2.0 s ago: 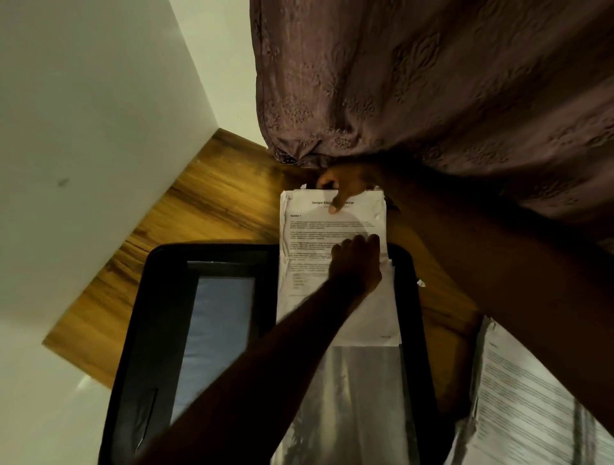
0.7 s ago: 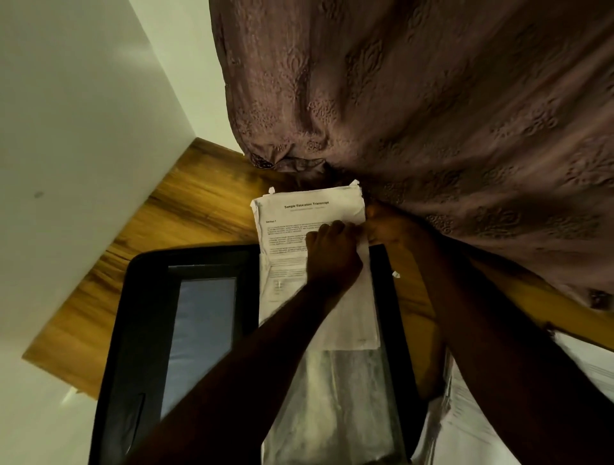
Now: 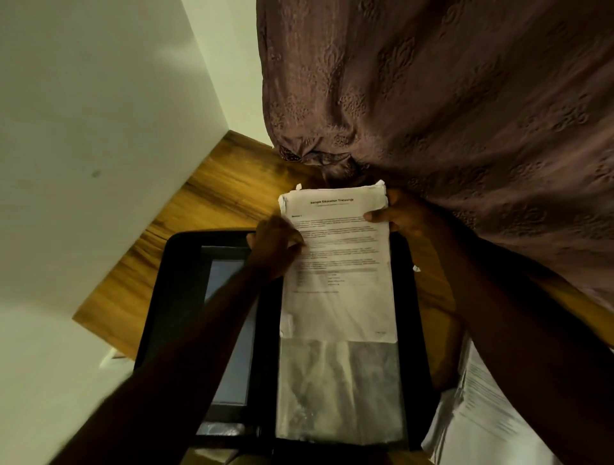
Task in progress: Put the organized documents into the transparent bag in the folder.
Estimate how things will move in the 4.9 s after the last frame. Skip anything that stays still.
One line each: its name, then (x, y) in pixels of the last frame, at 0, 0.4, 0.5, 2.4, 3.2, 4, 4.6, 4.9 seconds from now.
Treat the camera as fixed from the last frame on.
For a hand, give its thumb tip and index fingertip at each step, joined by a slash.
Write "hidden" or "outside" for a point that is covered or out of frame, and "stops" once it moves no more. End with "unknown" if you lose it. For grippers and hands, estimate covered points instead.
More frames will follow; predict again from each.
stapled document stack with bold title: (337, 261) (340, 271) (336, 280) (343, 336) (337, 344) (229, 337) (215, 333) (215, 333)
transparent plastic sleeve: (339, 337) (340, 336) (338, 337) (343, 330) (338, 336) (227, 334) (217, 329) (214, 324)
left hand: (304, 248)/(300, 242) (302, 247)/(299, 241) (302, 249)/(300, 242) (329, 258)/(319, 241) (411, 364)/(386, 330) (181, 364)/(185, 323) (224, 342)/(215, 309) (242, 333)/(232, 319)
right hand: (364, 222)/(359, 205) (369, 233)/(365, 215) (369, 240)/(361, 226) (347, 215)/(341, 221) (386, 324)/(383, 318) (274, 359)/(274, 328) (231, 365)/(235, 324) (245, 356)/(249, 322)

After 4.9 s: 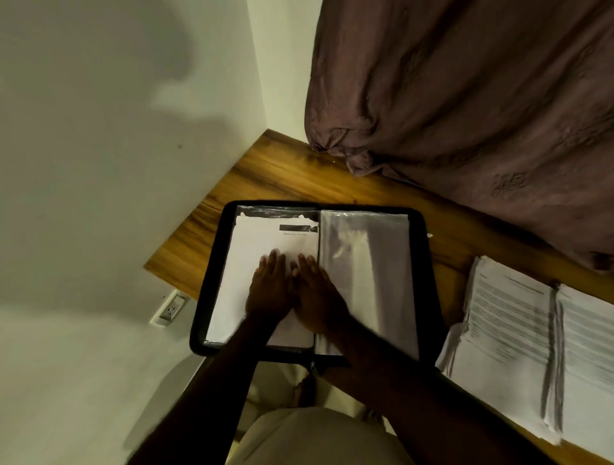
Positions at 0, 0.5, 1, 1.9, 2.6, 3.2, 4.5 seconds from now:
document stack with torn corner: (590, 369) (590, 369) (590, 369) (541, 362) (473, 286) (423, 274) (450, 219)
left hand: (294, 271)/(281, 269) (385, 289)/(377, 264) (529, 336)/(519, 325) (609, 352)/(584, 354) (510, 282)/(506, 280) (414, 249)/(415, 259) (369, 229)/(363, 210)
right hand: (295, 292)/(295, 270) (392, 299)/(399, 278) (541, 342)/(544, 322) (601, 376)/(610, 350) (607, 341)/(597, 319) (496, 304)/(491, 278) (482, 230)/(485, 208)

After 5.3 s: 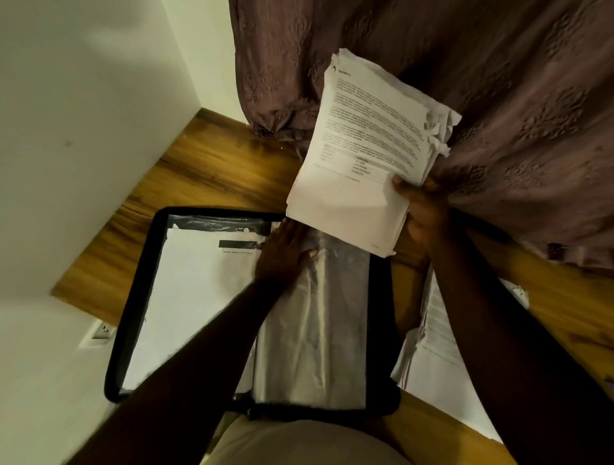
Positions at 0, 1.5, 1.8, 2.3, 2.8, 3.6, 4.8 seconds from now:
document stack with torn corner: (366, 158) (333, 129) (328, 140) (336, 169) (347, 175) stops
transparent plastic sleeve: (315, 314) (313, 324) stops
left hand: (313, 249)/(305, 221) (314, 257)/(314, 247) (322, 263)/(330, 245) (332, 262)/(331, 257) (322, 251)/(302, 245) (295, 244)/(290, 242) (285, 218)/(284, 215)
right hand: (392, 179)/(395, 165) (355, 164)/(359, 148) (347, 173)/(351, 162) (358, 189)/(358, 176) (367, 185)/(369, 179) (365, 200)/(359, 183) (362, 220)/(362, 192)

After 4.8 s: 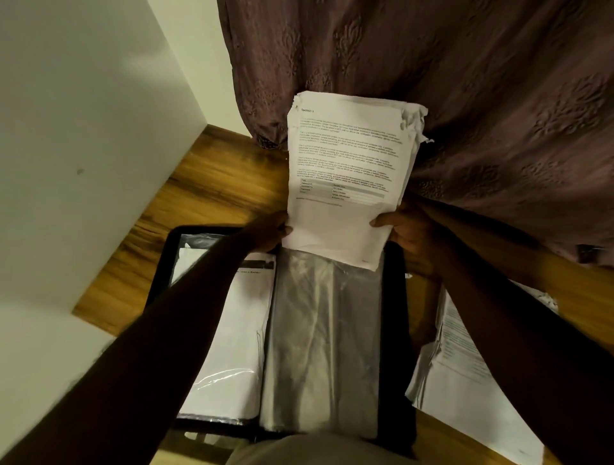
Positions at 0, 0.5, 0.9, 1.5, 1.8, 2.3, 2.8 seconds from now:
document stack with torn corner: (347, 180) (348, 184) (329, 194) (327, 211) (325, 219) (324, 215) (330, 225)
left hand: (291, 228)/(290, 224) (297, 231)/(294, 214) (293, 212)/(290, 214) (294, 225)/(285, 225) (297, 231)/(285, 225) (364, 266)/(358, 261) (382, 261)/(373, 255)
right hand: (368, 226)/(366, 197) (370, 226)/(371, 203) (360, 232)/(356, 207) (358, 235)/(355, 224) (354, 209)/(352, 199) (350, 229)/(349, 201) (359, 232)/(352, 209)

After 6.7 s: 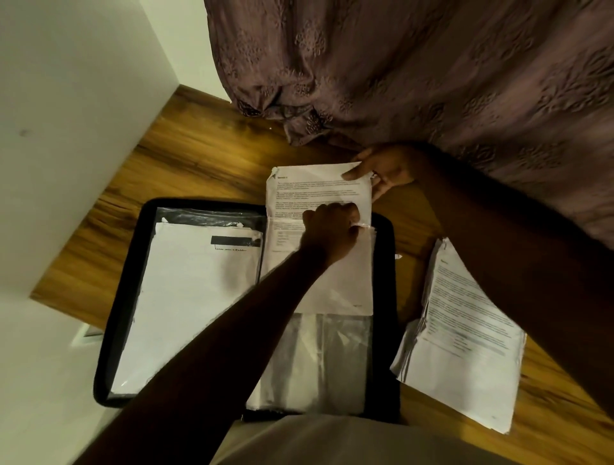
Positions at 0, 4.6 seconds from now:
document stack with torn corner: (319, 238) (318, 309)
left hand: (360, 223)/(355, 219) (347, 220)/(340, 211)
right hand: (347, 186)/(345, 183) (353, 223)/(349, 223)

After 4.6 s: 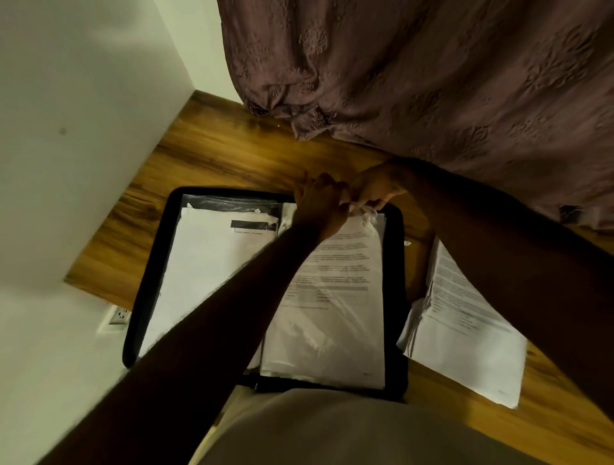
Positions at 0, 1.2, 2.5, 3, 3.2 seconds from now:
document stack with torn corner: (326, 292) (292, 294) (204, 292) stops
transparent plastic sleeve: (326, 290) (296, 313) (213, 285) (207, 286) (207, 286)
left hand: (351, 204)/(345, 197) (293, 278)/(283, 228) (214, 250)/(192, 227) (214, 247)/(193, 224) (250, 255)/(230, 229)
right hand: (357, 209)/(354, 210) (340, 208)/(337, 207) (228, 290)/(226, 255) (257, 279)/(254, 244) (309, 277)/(315, 245)

